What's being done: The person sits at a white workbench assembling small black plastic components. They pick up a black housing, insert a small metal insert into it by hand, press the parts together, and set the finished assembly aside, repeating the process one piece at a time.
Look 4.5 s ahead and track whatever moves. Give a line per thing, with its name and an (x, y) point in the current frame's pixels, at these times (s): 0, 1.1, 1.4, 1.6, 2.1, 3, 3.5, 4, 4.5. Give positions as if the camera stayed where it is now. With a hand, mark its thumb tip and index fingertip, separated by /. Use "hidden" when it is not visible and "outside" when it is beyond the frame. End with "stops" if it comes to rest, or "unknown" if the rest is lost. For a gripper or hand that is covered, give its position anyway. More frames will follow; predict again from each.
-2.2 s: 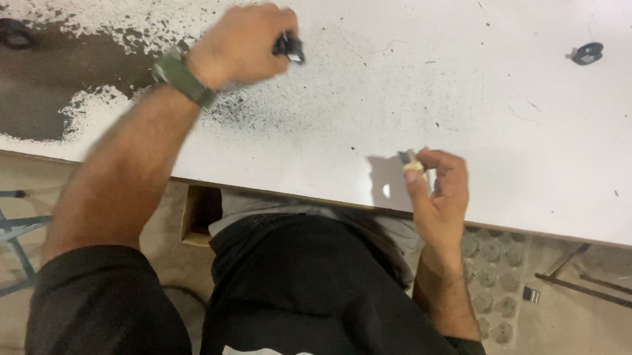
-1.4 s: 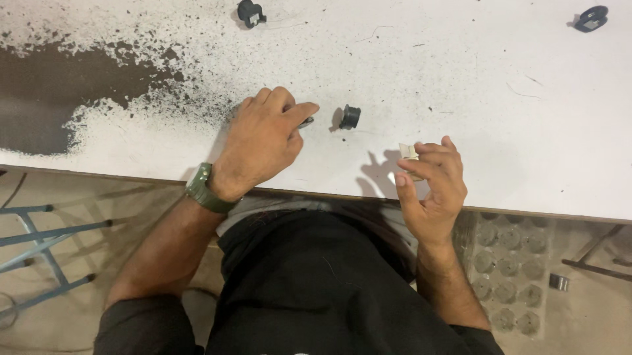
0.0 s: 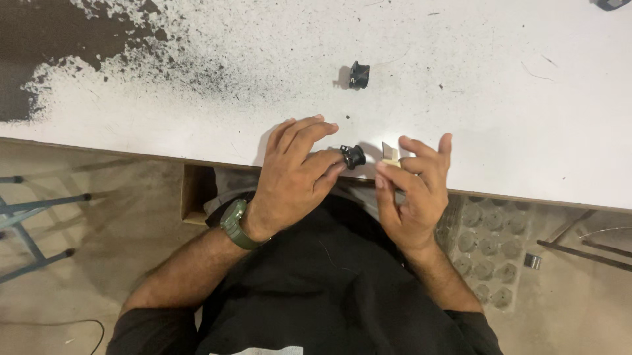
small blade with taped handle: (391, 156) (365, 184) (362, 187) (361, 187) (370, 137) (374, 142) (385, 142) (367, 175) (414, 151)
black plastic spool housing: (353, 156) (354, 156) (352, 155) (352, 155) (353, 152) (356, 156) (358, 154) (358, 155) (400, 132)
left hand: (342, 170)/(338, 160) (338, 167)/(337, 163) (338, 169)/(338, 163) (335, 168)/(337, 164) (333, 153)/(334, 142) (339, 157)/(338, 147) (341, 157)/(331, 151) (344, 164)/(332, 158) (347, 136)/(338, 117)
right hand: (375, 169)/(377, 164) (359, 179)/(363, 179) (356, 179)/(359, 178) (355, 175)/(355, 173) (351, 167)/(363, 144) (352, 171)/(365, 150) (361, 169)/(376, 150) (360, 175)/(369, 168) (406, 150)/(415, 140)

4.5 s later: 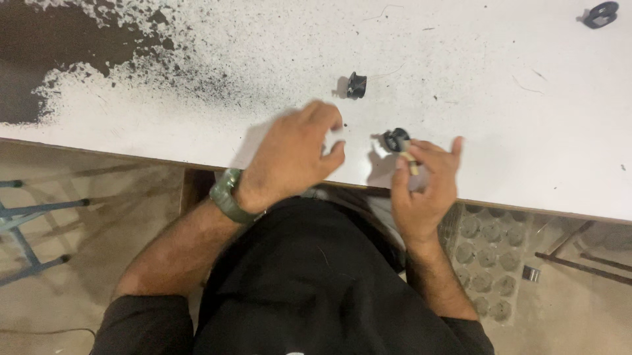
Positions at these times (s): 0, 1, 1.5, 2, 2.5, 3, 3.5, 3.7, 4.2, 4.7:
small blade with taped handle: (410, 159) (385, 143) (372, 175) (372, 179) (368, 176) (376, 164) (382, 139) (383, 140) (383, 143) (374, 180)
black plastic spool housing: (396, 140) (472, 87) stops
black plastic spool housing: (357, 86) (369, 150) (362, 150) (362, 149) (359, 148) (360, 149) (362, 153) (361, 152) (361, 156) (366, 156)
left hand: (345, 143)/(337, 124) (354, 164)/(361, 150) (347, 163)/(348, 153) (351, 165)/(353, 158) (347, 162)/(347, 151) (339, 160)/(339, 143) (350, 154)/(351, 148) (342, 161)/(340, 156) (342, 158)/(338, 151) (351, 167)/(342, 159)
right hand: (402, 158)/(411, 148) (362, 165)/(378, 146) (364, 174)/(373, 165) (363, 171)/(368, 165) (364, 173)/(365, 170) (376, 168)/(370, 161) (357, 167)/(370, 148) (359, 165)/(373, 149) (358, 171)/(373, 152) (367, 175)/(372, 168)

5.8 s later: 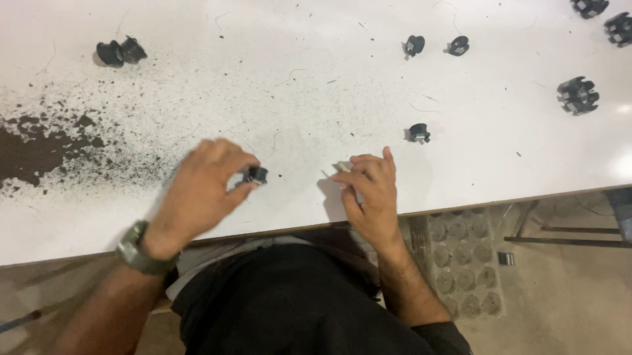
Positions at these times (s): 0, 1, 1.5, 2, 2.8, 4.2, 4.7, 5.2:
small blade with taped handle: (343, 168) (310, 223) (313, 228) (306, 224) (309, 188) (318, 227) (382, 156) (310, 187)
black plastic spool housing: (256, 176) (292, 206) (293, 205) (290, 206) (294, 204) (300, 208) (417, 88) hidden
left hand: (255, 186)/(259, 172) (286, 220)/(283, 210) (295, 220)/(293, 215) (286, 219)/(284, 213) (283, 209)/(278, 201) (291, 214)/(281, 212) unknown
right hand: (346, 184)/(334, 176) (307, 223)/(310, 216) (304, 223)/(306, 219) (305, 223)/(304, 224) (301, 217)/(305, 193) (312, 225)/(313, 218) (381, 158)/(387, 152) (304, 187)/(304, 179)

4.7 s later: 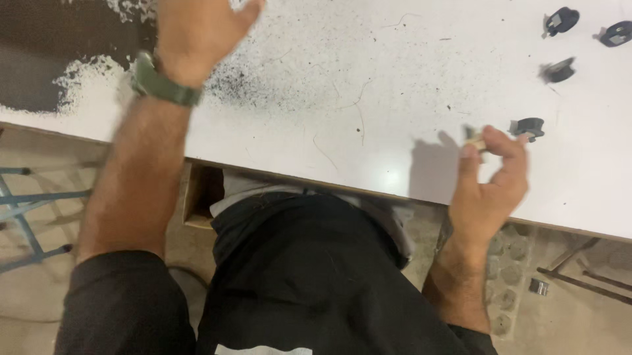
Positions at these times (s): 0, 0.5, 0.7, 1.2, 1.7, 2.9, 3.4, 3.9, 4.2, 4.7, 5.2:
small blade with taped handle: (475, 141) (385, 151) (452, 133) (377, 143) (382, 148) (374, 189) (373, 189) (366, 180) (366, 180) (384, 143) (382, 149)
black plastic spool housing: hidden (290, 3) (331, 108) (353, 158) (365, 160) stops
right hand: (472, 143)/(483, 137) (378, 149)/(381, 141) (452, 136)/(465, 125) (362, 178)/(372, 151) (361, 176)/(375, 155) (366, 182)/(371, 176) (367, 181)/(371, 178) (365, 183)/(366, 184) (368, 181)/(365, 178) (357, 176)/(376, 150) (360, 174)/(375, 158)

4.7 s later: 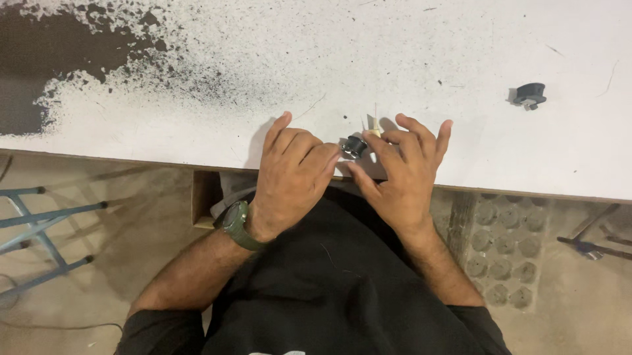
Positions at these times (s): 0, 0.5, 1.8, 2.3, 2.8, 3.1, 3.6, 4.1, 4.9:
small blade with taped handle: (374, 127) (374, 134) (529, 111) (423, 120) (381, 134) (388, 132) (372, 175) (373, 176) (367, 173)
black plastic spool housing: (354, 147) (353, 149) (518, 57) hidden hidden hidden hidden hidden hidden
left hand: (337, 157)/(339, 145) (338, 167)/(342, 155) (294, 129)/(291, 99) unknown
right hand: (350, 164)/(366, 136) (353, 162)/(367, 144) (513, 119)/(539, 100) (431, 136)/(422, 129) (360, 166)/(370, 142) (367, 166)/(378, 147) (366, 171)/(369, 165) (366, 170)/(369, 166) (364, 168)/(361, 166)

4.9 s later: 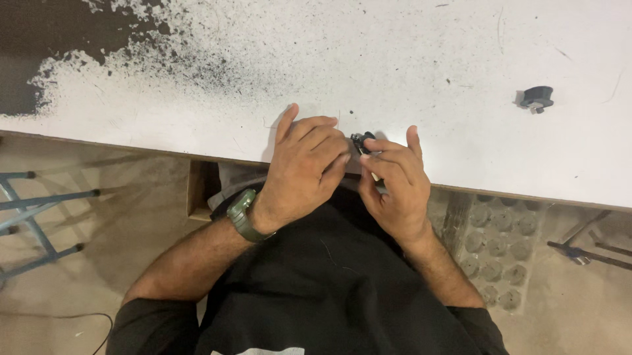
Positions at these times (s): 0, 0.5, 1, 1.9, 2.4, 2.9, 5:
small blade with taped handle: (371, 170) (385, 131) (386, 133) (396, 146) (389, 132) (389, 135) (345, 162)
left hand: (345, 158)/(346, 149) (349, 141)/(348, 134) (353, 157)/(355, 148) (352, 149)/(345, 145) (348, 154)/(347, 145) (352, 157)/(351, 148) unknown
right hand: (368, 165)/(366, 163) (363, 159)/(376, 139) (364, 158)/(377, 141) (388, 155)/(387, 147) (365, 157)/(381, 140) (365, 157)/(382, 143) (336, 168)/(342, 157)

